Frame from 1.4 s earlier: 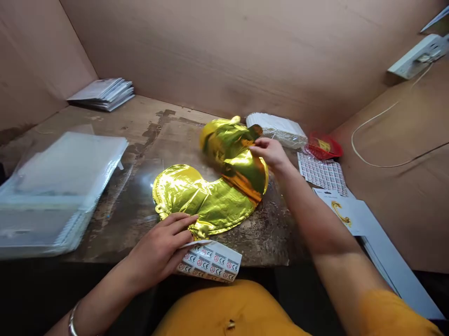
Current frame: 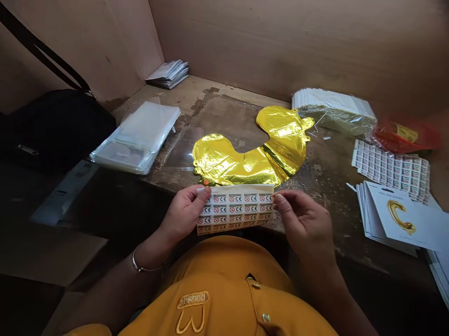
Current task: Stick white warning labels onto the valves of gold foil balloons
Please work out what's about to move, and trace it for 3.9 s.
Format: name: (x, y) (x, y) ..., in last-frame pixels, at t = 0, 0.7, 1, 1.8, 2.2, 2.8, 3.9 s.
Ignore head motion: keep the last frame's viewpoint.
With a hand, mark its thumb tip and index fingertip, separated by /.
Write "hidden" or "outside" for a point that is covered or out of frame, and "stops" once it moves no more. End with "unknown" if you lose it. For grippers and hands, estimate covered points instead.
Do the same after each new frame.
white warning label sheet: (235, 208) (238, 210) (241, 200) (241, 219) (245, 211) (239, 215) (225, 206)
left hand: (213, 188)/(211, 201) (214, 189)/(211, 200) (214, 197)/(201, 179) (227, 201)/(222, 193) (223, 203)/(221, 200) (222, 204)/(215, 203) (212, 193)/(207, 173)
right hand: (276, 198)/(274, 198) (269, 200)/(265, 201) (273, 197)/(270, 197) (271, 210)/(272, 201) (270, 209)/(267, 206) (268, 213)/(264, 217) (255, 200)/(252, 208)

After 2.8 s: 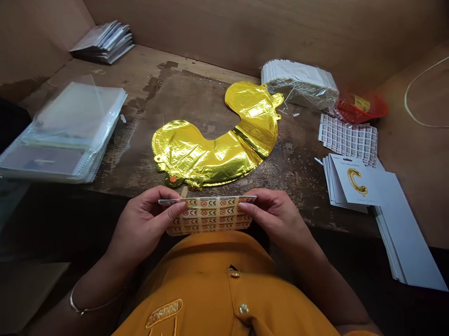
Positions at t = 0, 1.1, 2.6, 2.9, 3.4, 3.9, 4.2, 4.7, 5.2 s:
white warning label sheet: (209, 214) (194, 205) (169, 228) (170, 228) (172, 205) (166, 202) stops
left hand: (187, 205)/(181, 204) (175, 194)/(166, 170) (189, 195)/(190, 200) (189, 194)/(190, 200) (175, 189)/(179, 192) (164, 194)/(170, 200) stops
right hand: (239, 206)/(237, 210) (226, 193)/(225, 201) (202, 190)/(197, 183) (205, 196)/(196, 191) (204, 179)/(202, 179) (185, 163)/(185, 167) stops

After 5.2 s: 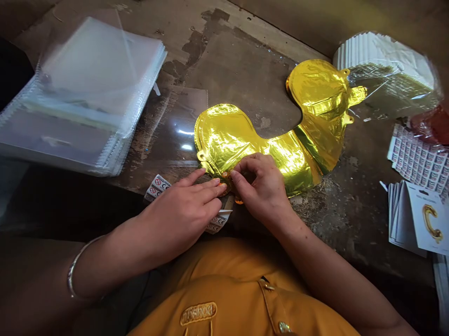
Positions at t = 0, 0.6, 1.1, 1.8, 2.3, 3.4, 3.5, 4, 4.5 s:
white warning label sheet: (214, 221) (216, 219) (212, 220) (213, 220) (219, 216) (222, 221) (223, 221) (241, 234) (218, 248)
gold foil balloon: (243, 145) (243, 145) (243, 145) (243, 145) (254, 148) (307, 110) (335, 103) (326, 109) (326, 109)
left hand: (213, 209)/(215, 214) (214, 209)/(216, 212) (210, 212)/(209, 215) (208, 210)/(207, 214) (211, 208)/(209, 210) (224, 204)/(226, 210) (224, 204)/(225, 210) (235, 215)/(235, 217) (224, 231)/(222, 226)
right hand: (234, 171)/(235, 177) (227, 170)/(237, 168) (230, 196)/(221, 179) (230, 193)/(220, 180) (237, 169)/(247, 184) (342, 106)/(337, 109) (372, 94)/(368, 98) (271, 202)/(267, 183) (247, 225)/(249, 228)

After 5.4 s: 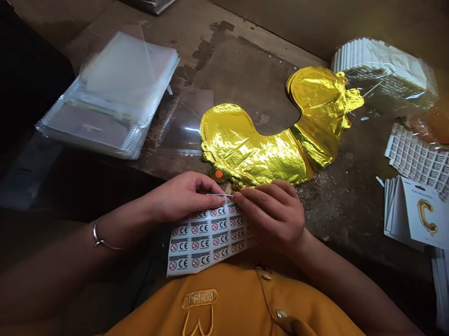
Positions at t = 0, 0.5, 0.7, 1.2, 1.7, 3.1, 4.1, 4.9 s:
white warning label sheet: (209, 238) (210, 238) (208, 240) (217, 211) (222, 202) (222, 203) (222, 202) (223, 198)
gold foil balloon: (246, 150) (246, 150) (246, 150) (246, 150) (246, 150) (246, 150) (242, 143) (247, 141)
left hand: (229, 203)/(227, 206) (230, 202)/(228, 208) (230, 202)/(227, 208) (217, 196)/(220, 198) (212, 194)/(217, 197) (213, 195)/(219, 196) (216, 190)/(220, 192) (208, 188)/(209, 191)
right hand: (246, 207)/(236, 199) (241, 200)/(237, 192) (244, 207)/(233, 199) (255, 186)/(253, 186) (236, 160)/(236, 165) (232, 163)/(232, 166) (250, 155)/(251, 151) (239, 161)/(238, 168)

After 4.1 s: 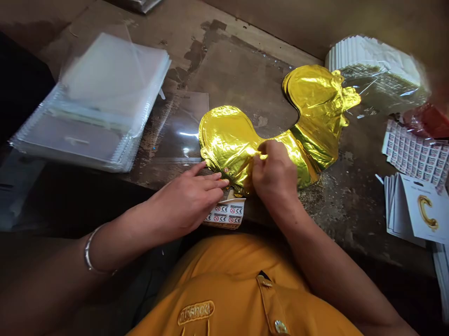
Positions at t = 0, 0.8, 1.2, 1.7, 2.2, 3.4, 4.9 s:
white warning label sheet: (224, 213) (226, 210) (226, 214) (224, 211) (231, 213) (233, 217) (226, 232)
gold foil balloon: (242, 147) (248, 146) (251, 141) (251, 141) (250, 138) (250, 143) (318, 106)
left hand: (218, 201)/(222, 201) (209, 200)/(210, 202) (213, 199)/(211, 203) (210, 198)/(209, 202) (219, 198)/(216, 202) (229, 201)/(221, 205) (228, 210)/(223, 207)
right hand: (251, 161)/(251, 156) (240, 168)/(240, 175) (230, 177)/(230, 166) (234, 162)/(236, 174) (233, 160)/(237, 168) (248, 179)/(244, 173) (252, 207)/(249, 206)

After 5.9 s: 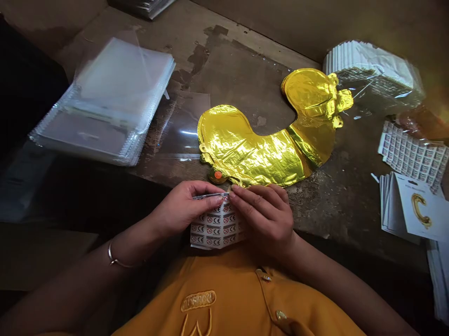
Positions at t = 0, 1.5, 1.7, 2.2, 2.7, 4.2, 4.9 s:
white warning label sheet: (217, 224) (221, 210) (221, 209) (221, 209) (220, 209) (224, 210) (223, 214)
gold foil balloon: (243, 151) (243, 151) (243, 151) (243, 151) (243, 151) (244, 137) (245, 140)
left hand: (227, 199)/(227, 196) (212, 190)/(217, 192) (213, 190)/(217, 192) (213, 190)/(217, 192) (212, 189)/(216, 193) (222, 187)/(221, 190) (227, 189)/(225, 193)
right hand: (239, 208)/(227, 199) (235, 161)/(236, 166) (231, 164)/(233, 169) (231, 163)/(232, 169) (230, 165)/(231, 171) (237, 152)/(245, 167) (246, 171)/(243, 165)

